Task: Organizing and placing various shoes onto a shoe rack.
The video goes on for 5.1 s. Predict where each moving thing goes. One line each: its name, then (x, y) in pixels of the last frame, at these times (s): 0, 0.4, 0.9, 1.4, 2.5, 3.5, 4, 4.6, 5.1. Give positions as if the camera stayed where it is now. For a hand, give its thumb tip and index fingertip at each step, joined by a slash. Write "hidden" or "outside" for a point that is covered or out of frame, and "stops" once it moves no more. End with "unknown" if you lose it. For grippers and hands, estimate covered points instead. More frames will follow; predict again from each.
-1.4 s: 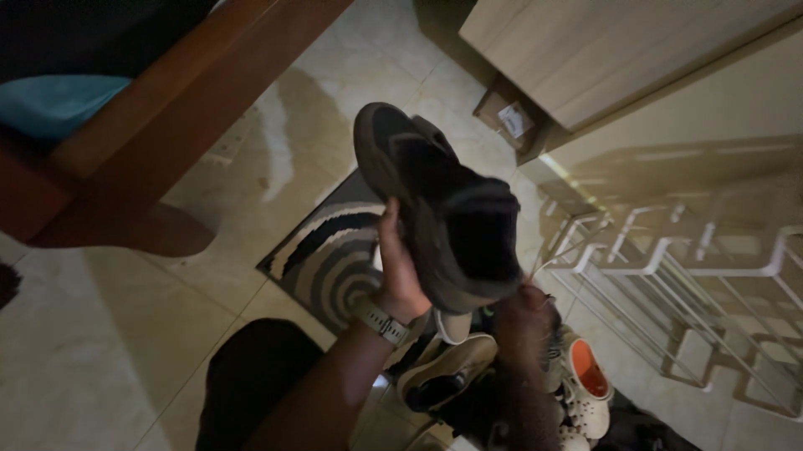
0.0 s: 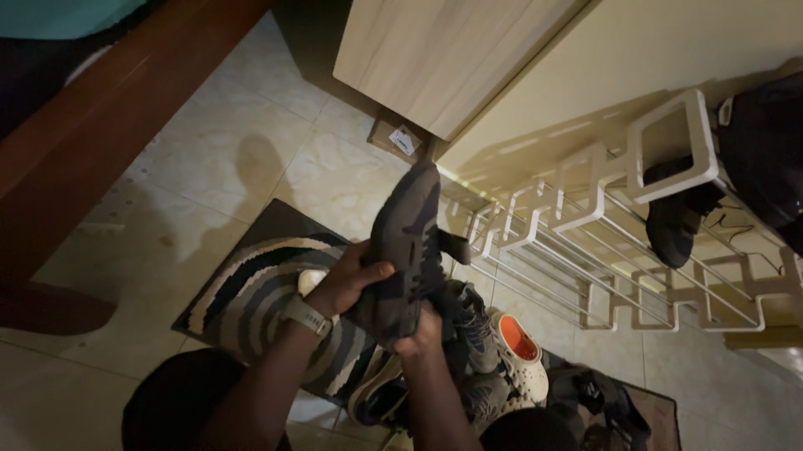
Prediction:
dark gray high-top sneaker: (404, 251) (380, 240) (380, 231) (365, 221) (336, 238) (321, 230) (307, 218) (335, 237) (342, 235)
black sock: hidden hidden hidden (411, 288) (409, 330) (498, 287) (436, 296) (339, 359) (355, 334)
left hand: (391, 269)/(402, 252) (368, 256)/(376, 244) (362, 248)/(372, 235) (342, 236)/(358, 219) (295, 230)/(350, 222) (283, 226)/(344, 226) (287, 234)/(343, 227) (289, 231)/(337, 210) (296, 236)/(349, 217)
right hand: (417, 288)/(395, 277) (398, 313)/(389, 307) (396, 288)/(403, 279) (400, 299)/(395, 282) (421, 316)/(404, 309) (509, 338)/(520, 300) (433, 328)/(440, 301) (348, 378)/(343, 354) (426, 300)/(425, 285)

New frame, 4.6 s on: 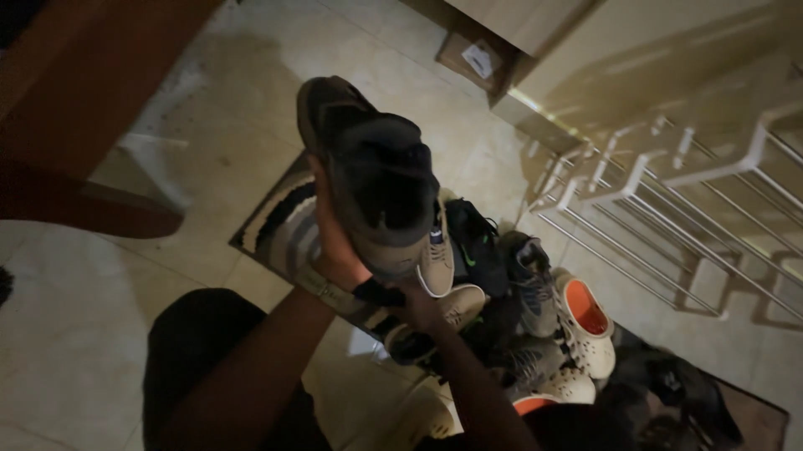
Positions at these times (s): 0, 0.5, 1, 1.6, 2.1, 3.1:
dark gray high-top sneaker: (369, 173) (378, 170) (406, 179) (388, 156) (381, 160) (397, 179)
left hand: (311, 162)/(372, 137) (321, 169)/(388, 146) (350, 180)/(428, 181) (361, 192)/(403, 160) (335, 173)/(405, 161) (347, 155)/(426, 158)
right hand: (388, 309)/(385, 286) (478, 254)/(478, 236) (468, 272)/(471, 241) (590, 293)/(566, 295) (640, 327)/(607, 333) (582, 369)/(565, 346)

